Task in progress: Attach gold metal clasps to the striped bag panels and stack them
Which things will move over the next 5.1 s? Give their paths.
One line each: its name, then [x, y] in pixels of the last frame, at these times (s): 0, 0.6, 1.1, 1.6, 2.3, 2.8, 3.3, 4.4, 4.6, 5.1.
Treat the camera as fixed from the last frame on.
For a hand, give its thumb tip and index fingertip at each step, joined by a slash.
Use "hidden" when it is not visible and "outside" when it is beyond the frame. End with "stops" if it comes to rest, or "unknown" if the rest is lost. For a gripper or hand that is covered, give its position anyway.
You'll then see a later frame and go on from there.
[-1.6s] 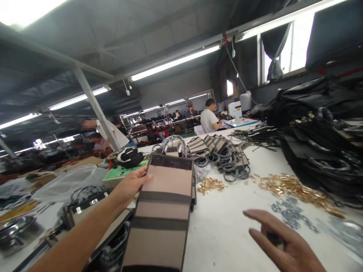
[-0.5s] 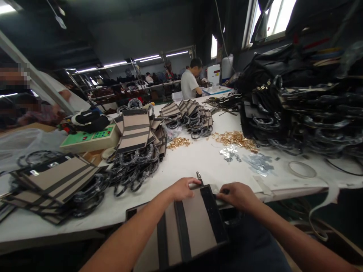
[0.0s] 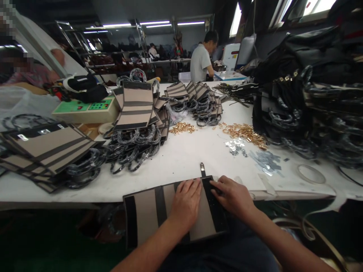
striped beige and black bag panel: [173, 214] [172, 210] [171, 204] [169, 200] [169, 213] [169, 213] [169, 211] stops
small dark hand tool with pale tip: hidden hidden hidden [234, 170] [263, 166] [214, 173] [210, 172] [211, 176] stops
small silver backing plate: hidden hidden hidden hidden [253, 157] [204, 178] [203, 177] [204, 180] stops
left hand: [199, 196]/[205, 184] [206, 200]/[203, 179] [203, 195]/[204, 177] [203, 195]/[204, 176] [206, 201]/[202, 178] [205, 199]/[202, 178] [205, 198]/[201, 178] [202, 182]/[204, 180] [201, 181]/[204, 180] [204, 181]/[206, 180]
right hand: [215, 190]/[209, 182] [212, 187]/[207, 180] [211, 187]/[207, 181] [228, 169]/[225, 167] [254, 157]/[255, 158] [208, 179]/[205, 180] [206, 179]/[203, 180] [209, 179]/[203, 179] [210, 181]/[208, 180] [209, 181]/[208, 182]

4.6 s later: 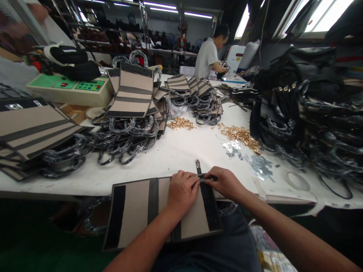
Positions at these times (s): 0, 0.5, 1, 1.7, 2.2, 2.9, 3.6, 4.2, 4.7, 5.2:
striped beige and black bag panel: [162, 211] [164, 208] [164, 206] [163, 208] [163, 201] [165, 209] stops
small dark hand tool with pale tip: [209, 178] [209, 178] [208, 176] [207, 176] [247, 157] [234, 174] [220, 196] [217, 201] [216, 203] [221, 200]
square silver backing plate: hidden hidden hidden hidden hidden [221, 179] [209, 201] stops
right hand: [207, 181]/[205, 180] [206, 181]/[205, 182] [207, 181]/[203, 178] [209, 178]/[206, 177] [242, 157]/[241, 155] [225, 178]/[223, 179] [211, 199]/[205, 196] [208, 200]/[205, 196] [209, 200]/[205, 194] [212, 199]/[209, 193]

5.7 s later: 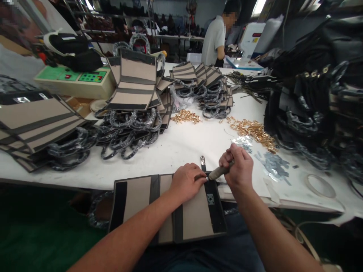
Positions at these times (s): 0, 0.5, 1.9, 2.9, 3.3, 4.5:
striped beige and black bag panel: [166, 209] [167, 209] hidden [169, 213] [169, 216] [171, 212]
small dark hand tool with pale tip: [222, 171] [206, 170] [200, 173] [219, 171] stops
left hand: [206, 180]/[206, 179] [203, 176]/[204, 170] unknown
right hand: [233, 143]/[232, 154] [196, 160]/[200, 170] [190, 166]/[199, 179] [215, 158]/[222, 173] [209, 160]/[215, 173] [206, 160]/[212, 173]

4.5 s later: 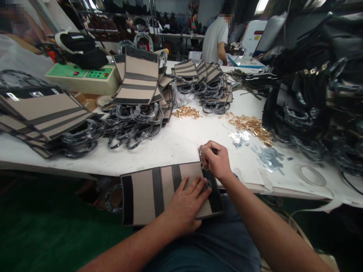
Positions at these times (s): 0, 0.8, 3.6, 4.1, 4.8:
striped beige and black bag panel: [171, 194] [170, 190] hidden [192, 228] [222, 200]
small dark hand tool with pale tip: [211, 155] [223, 173] hidden [244, 136] [190, 160]
small silver backing plate: hidden [205, 166] hidden hidden [183, 205]
square silver backing plate: [209, 184] [209, 182] hidden hidden [188, 185]
right hand: [201, 145]/[207, 157] [237, 155]/[238, 166] unknown

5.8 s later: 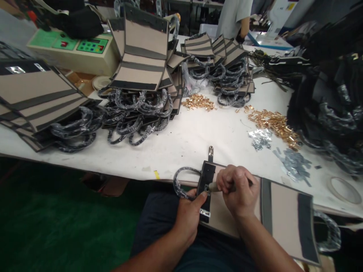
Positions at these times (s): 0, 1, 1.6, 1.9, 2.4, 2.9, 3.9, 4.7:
striped beige and black bag panel: [255, 212] [250, 215] [262, 222] [262, 219] [263, 218] [257, 217] [249, 209] [252, 210]
small dark hand tool with pale tip: [225, 186] [226, 195] [239, 190] [225, 179] [239, 181] [239, 179] [234, 176] [283, 166]
left hand: [211, 192]/[210, 193] [208, 194]/[208, 194] [211, 198]/[209, 196] [210, 201]/[206, 197] [208, 189]/[214, 171] [208, 183]/[211, 168] [202, 177]/[210, 166] [203, 182]/[209, 166]
right hand: [235, 172]/[230, 186] [229, 182]/[228, 203] [222, 176]/[226, 193] [220, 177]/[216, 173] [219, 173]/[216, 173] [218, 173]/[217, 175] [212, 180]/[212, 174] [279, 148]/[277, 149]

